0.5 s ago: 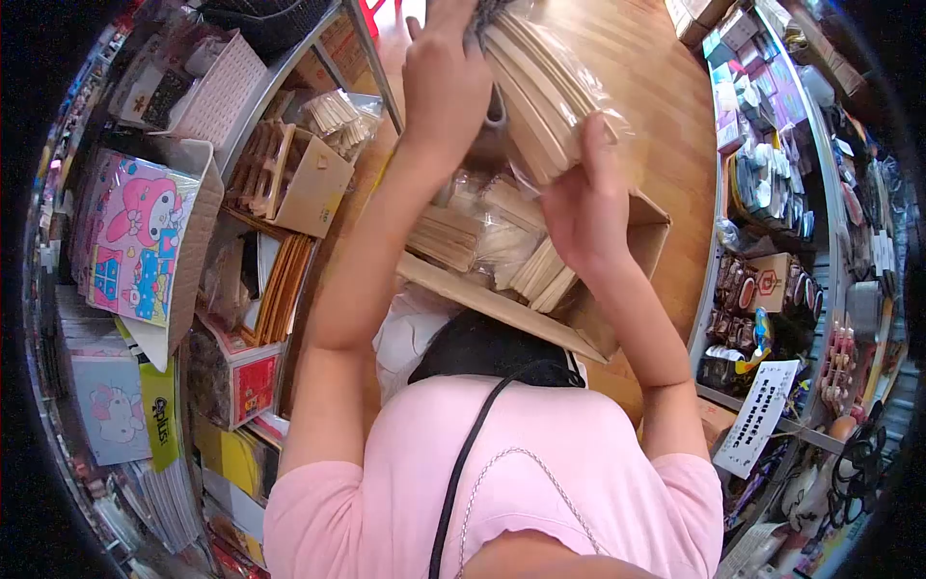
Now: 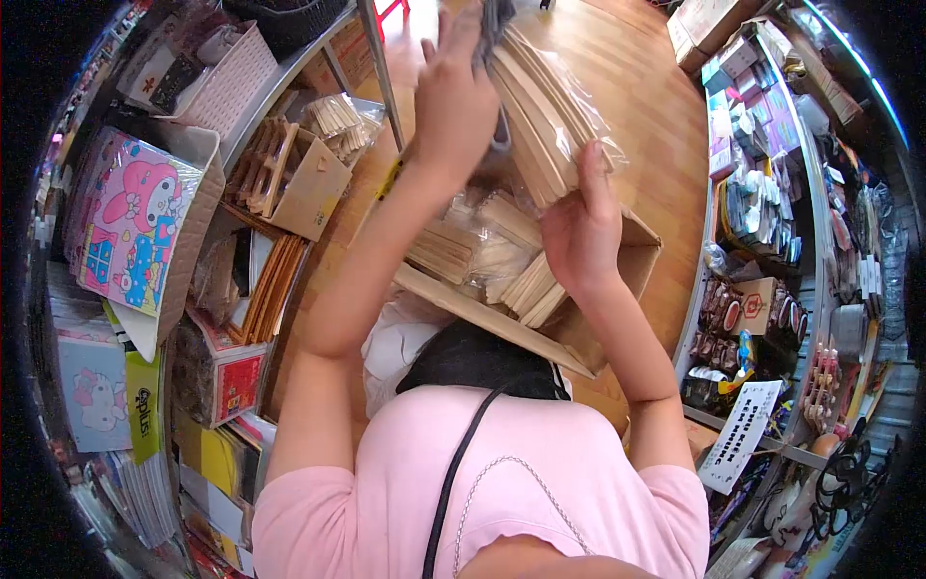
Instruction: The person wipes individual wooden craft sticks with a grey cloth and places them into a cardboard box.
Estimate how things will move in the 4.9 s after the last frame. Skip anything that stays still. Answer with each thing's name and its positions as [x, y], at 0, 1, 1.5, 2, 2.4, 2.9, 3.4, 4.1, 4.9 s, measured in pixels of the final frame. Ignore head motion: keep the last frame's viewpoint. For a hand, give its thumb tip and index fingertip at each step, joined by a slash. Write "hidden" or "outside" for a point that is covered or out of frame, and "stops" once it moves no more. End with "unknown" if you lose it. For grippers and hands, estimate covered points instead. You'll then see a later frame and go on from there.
grey cloth: [495, 51] [487, 73] [461, 79] [489, 56] [536, 71] [537, 83] [350, 121] [283, 346] [237, 352]
clear bag of wooden craft sticks: [550, 116] [533, 140] [506, 148] [520, 142] [486, 107] [484, 111] [470, 138] [274, 276] [221, 267]
left hand: [487, 65]/[495, 7] [486, 81]/[485, 21] [461, 78]/[460, 17] [477, 82]/[486, 23] [542, 104]/[540, 42] [553, 110]/[556, 59] [354, 67]/[364, 56] [245, 306]/[252, 302] [220, 314]/[208, 336]
right hand: [608, 140]/[567, 115] [582, 154]/[542, 141] [554, 166]/[518, 160] [564, 158]/[530, 147] [581, 140]/[544, 141] [579, 137]/[543, 128] [571, 141]/[523, 131] [467, 162]/[446, 162] [503, 142]/[486, 135]

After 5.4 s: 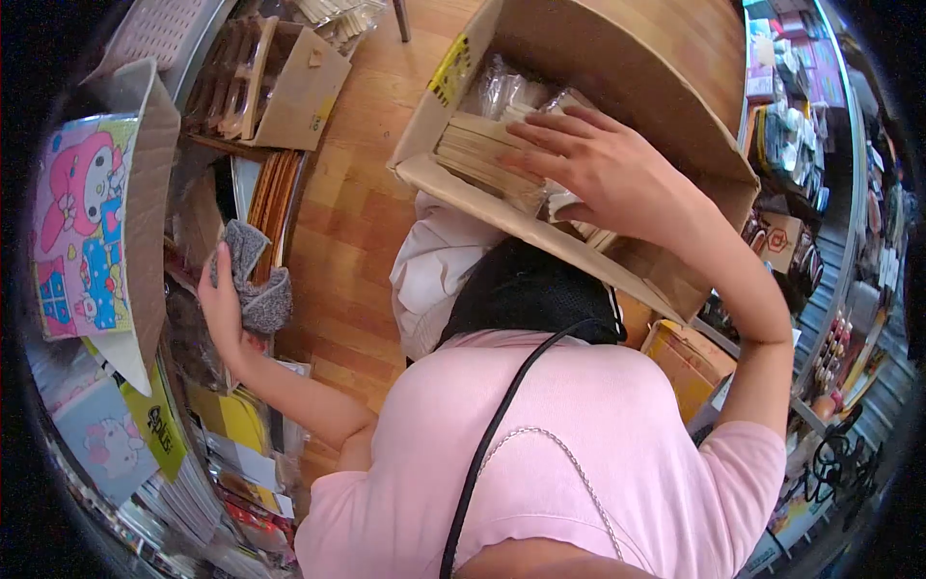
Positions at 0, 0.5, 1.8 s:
grey cloth: [255, 282] [262, 263] [450, 194]
clear bag of wooden craft sticks: [596, 229] [612, 199] [650, 111]
left hand: [221, 243]/[220, 250] [229, 228]/[230, 230] [510, 69]/[478, 40]
right hand: [569, 203]/[511, 148] [647, 177]/[644, 144] [798, 76]/[781, 51]

